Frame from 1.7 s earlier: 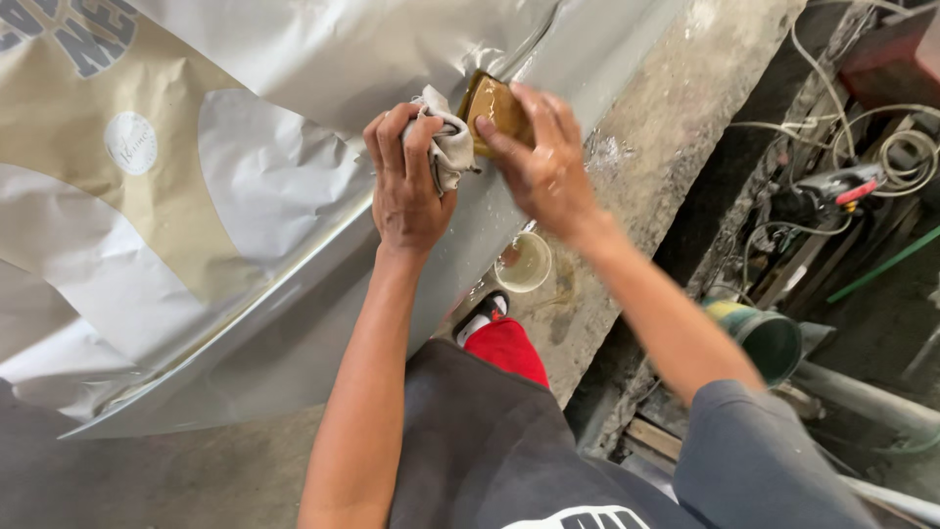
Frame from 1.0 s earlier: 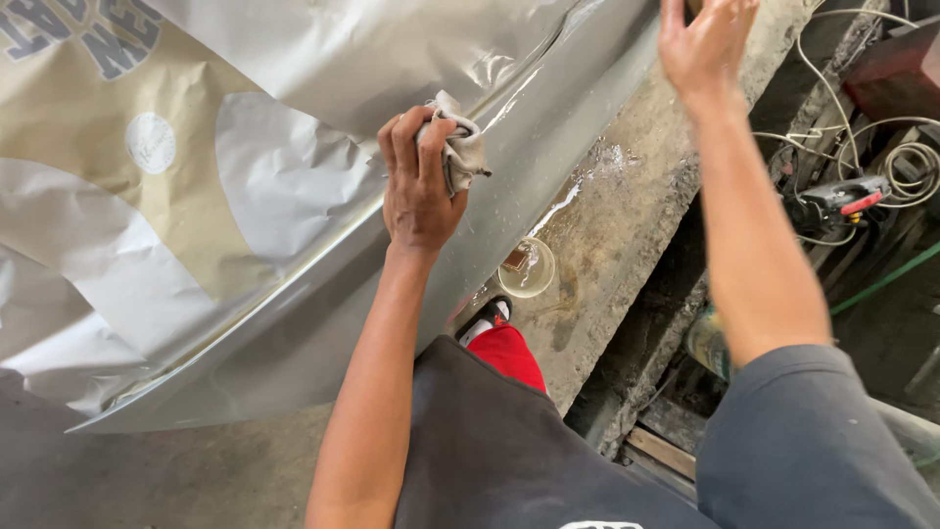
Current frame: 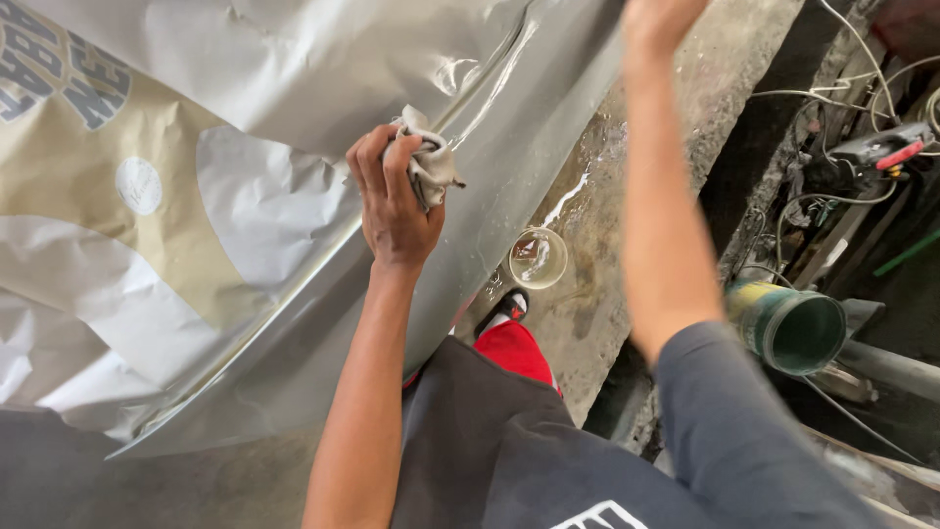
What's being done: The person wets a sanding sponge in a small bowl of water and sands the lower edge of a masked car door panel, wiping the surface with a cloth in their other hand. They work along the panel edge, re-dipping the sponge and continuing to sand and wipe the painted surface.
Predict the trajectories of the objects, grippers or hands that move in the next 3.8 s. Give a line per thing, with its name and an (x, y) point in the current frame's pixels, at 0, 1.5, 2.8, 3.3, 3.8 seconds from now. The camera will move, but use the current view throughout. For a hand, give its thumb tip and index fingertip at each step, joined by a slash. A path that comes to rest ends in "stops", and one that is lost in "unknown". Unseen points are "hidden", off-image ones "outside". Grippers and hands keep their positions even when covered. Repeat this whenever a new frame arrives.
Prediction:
yellow and black sanding sponge: hidden (428, 163) (464, 138) (430, 190) (420, 186)
crumpled white cloth: (427, 156) (313, 284) (331, 270) (336, 261) (336, 261)
left hand: (437, 176)/(417, 137) (322, 287)/(290, 277) (337, 273)/(305, 263) (347, 266)/(310, 256) (348, 265)/(312, 255)
right hand: outside (463, 156)/(437, 154) (472, 167)/(451, 177) (452, 191)/(433, 204) (453, 191)/(418, 175)

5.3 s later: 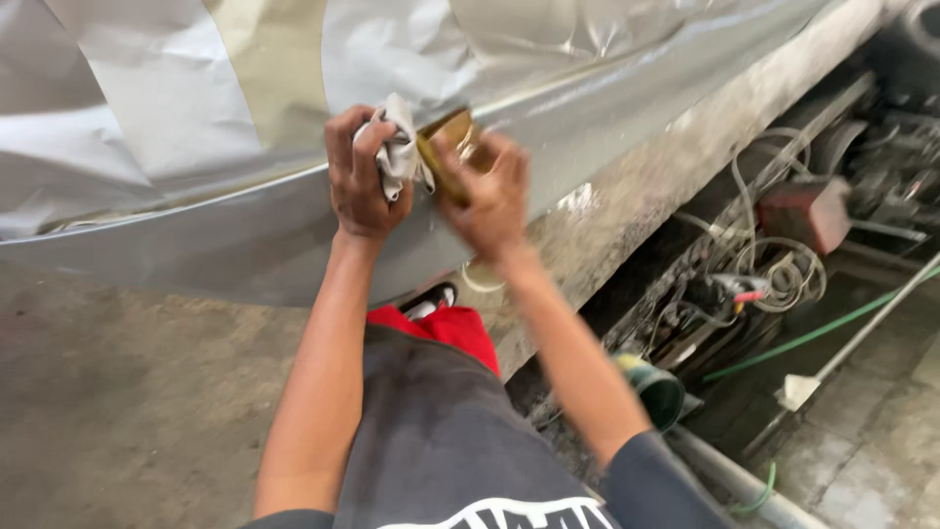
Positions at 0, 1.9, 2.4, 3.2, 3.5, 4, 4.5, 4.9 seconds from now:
yellow and black sanding sponge: (449, 151) (528, 133) (545, 129) (587, 108) (704, 56) (717, 50) (729, 42) (573, 102)
crumpled white cloth: (397, 145) (400, 152) (400, 152) (406, 149) (401, 152) (392, 159) (381, 164) (416, 155)
left hand: (408, 160)/(388, 125) (406, 161)/(390, 130) (413, 165)/(389, 133) (417, 160)/(394, 129) (412, 165)/(388, 130) (398, 166)/(379, 139) (387, 178)/(363, 148) (421, 152)/(415, 119)
right hand: (468, 171)/(469, 131) (557, 146)/(548, 136) (587, 140)/(563, 129) (566, 128)/(604, 90) (643, 65)/(697, 29) (673, 59)/(704, 44) (688, 45)/(729, 29) (560, 114)/(594, 84)

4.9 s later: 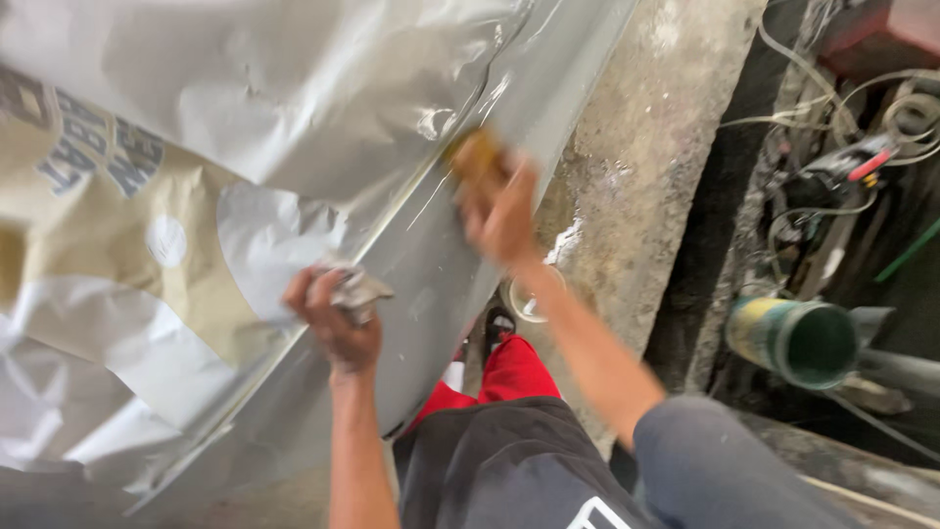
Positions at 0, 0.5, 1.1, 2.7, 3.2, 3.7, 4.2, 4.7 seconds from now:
yellow and black sanding sponge: (472, 157) (470, 134) (576, 178) (616, 284) (560, 32) (543, 33) outside (571, 8)
crumpled white cloth: (357, 291) (384, 241) hidden (470, 58) (433, 197) (303, 324) (311, 326) (313, 329)
left hand: (364, 283)/(335, 269) (392, 235)/(370, 216) (570, 22)/(577, 13) (459, 62)/(471, 17) (441, 227)/(448, 220) (308, 319)/(287, 310) (316, 318)/(292, 315) (325, 325)/(293, 316)
right hand: (469, 173)/(477, 134) (462, 164)/(476, 133) (570, 183)/(577, 170) (614, 287)/(621, 272) (547, 50)/(577, 21) (546, 87)/(518, 43) (546, 24)/(551, 5) (554, 28)/(573, 11)

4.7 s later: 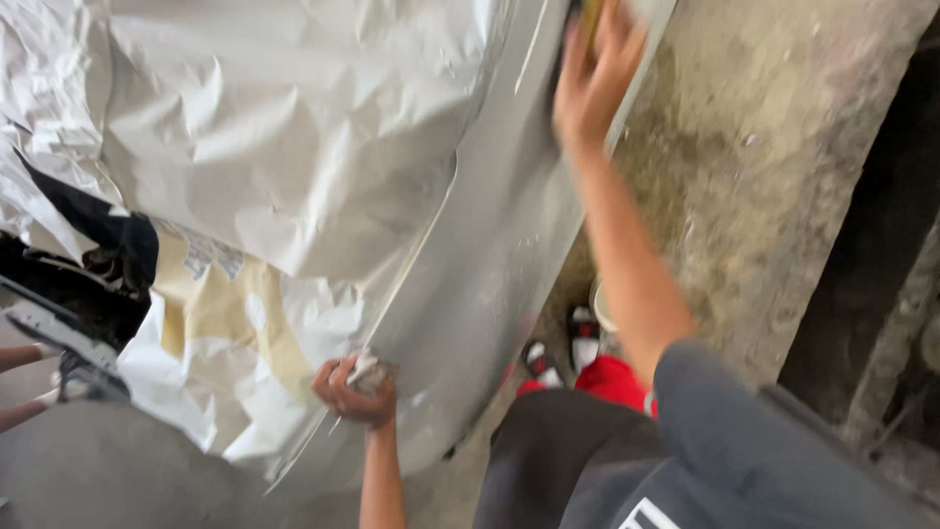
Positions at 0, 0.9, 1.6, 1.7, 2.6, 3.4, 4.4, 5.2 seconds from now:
yellow and black sanding sponge: (585, 26) (618, 79) (556, 209) (466, 327) (801, 347) (690, 306) (694, 291) (657, 237)
crumpled white cloth: (367, 370) (372, 369) (374, 367) (371, 368) (694, 285) (357, 353) (364, 341) (437, 277)
left hand: (377, 366)/(351, 360) (377, 366)/(355, 358) (372, 364)/(359, 359) (375, 369)/(356, 360) (682, 294)/(700, 270) (362, 346)/(342, 353) (365, 333)/(356, 340) (438, 277)/(427, 274)
right hand: (566, 55)/(590, 27) (606, 71)/(591, 70) (554, 227)/(549, 215) (494, 341)/(466, 333) (785, 355)/(801, 330) (689, 326)/(690, 296) (689, 296)/(696, 269) (677, 233)/(659, 219)

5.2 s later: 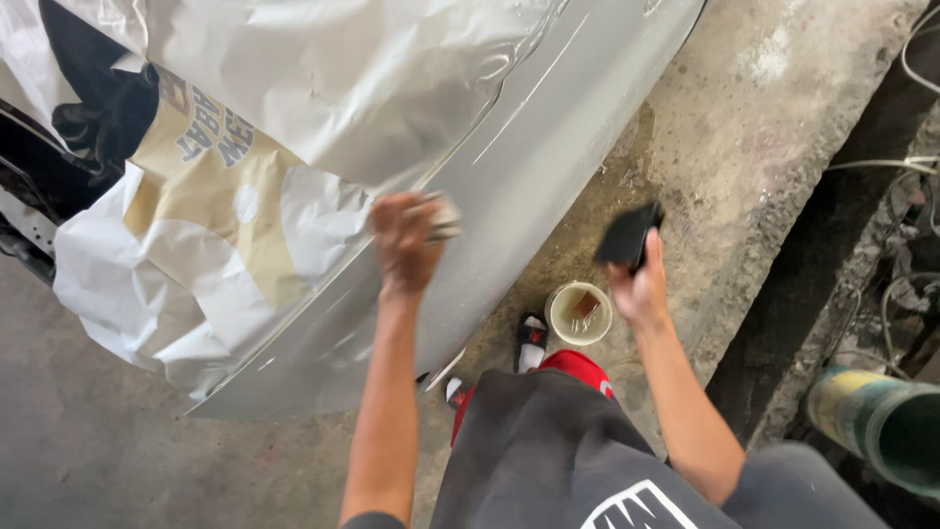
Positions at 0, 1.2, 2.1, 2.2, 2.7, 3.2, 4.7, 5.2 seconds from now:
yellow and black sanding sponge: (630, 237) (442, 210) (421, 228) (466, 173) (507, 123) (552, 89) (507, 127) (519, 138)
crumpled white cloth: (439, 217) (394, 254) (374, 277) stops
left hand: (438, 220)/(432, 211) (395, 264)/(388, 246) (381, 287)/(364, 270) (382, 287)/(363, 270) (381, 283)/(363, 271) (382, 283)/(364, 270) stops
right hand: (649, 234)/(634, 223) (431, 218)/(449, 179) (462, 228)/(419, 226) (489, 197)/(439, 196) (510, 161)/(471, 132) (537, 129)/(521, 86) (505, 149)/(495, 142) (510, 149)/(516, 125)

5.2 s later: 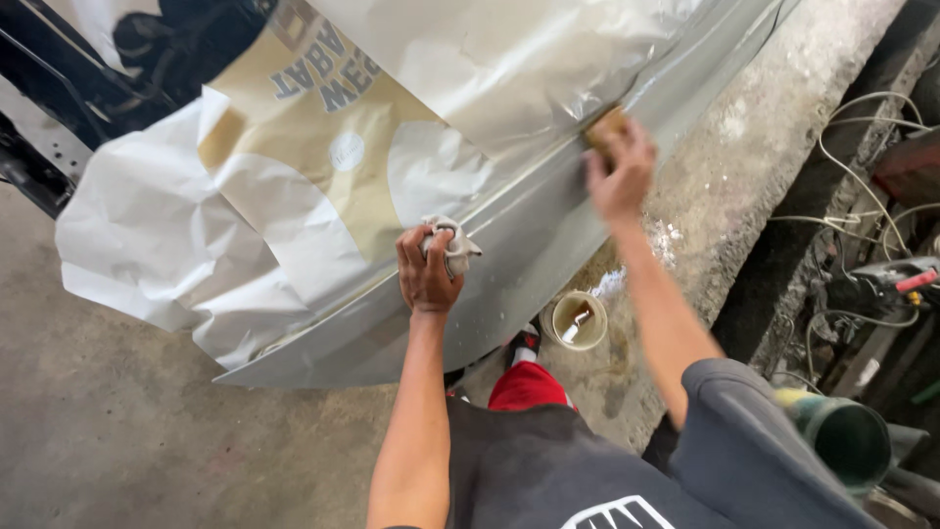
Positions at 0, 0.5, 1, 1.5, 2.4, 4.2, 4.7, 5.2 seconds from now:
yellow and black sanding sponge: (604, 135) (597, 282) (701, 349) (578, 332) (587, 303) (569, 140) (565, 136) (565, 157)
crumpled white cloth: (452, 244) (436, 242) (437, 235) (582, 361) (584, 364) (417, 236) stops
left hand: (453, 254)/(448, 231) (433, 244)/(426, 226) (442, 240)/(426, 215) (580, 373)/(588, 352) (577, 372)/(587, 353) (416, 234)/(394, 220) stops
right hand: (591, 145)/(604, 123) (628, 270)/(605, 246) (731, 344)/(701, 329) (591, 313)/(571, 311) (610, 288)/(577, 283) (571, 161)/(551, 134) (581, 142)/(560, 120) (581, 168)/(580, 136)

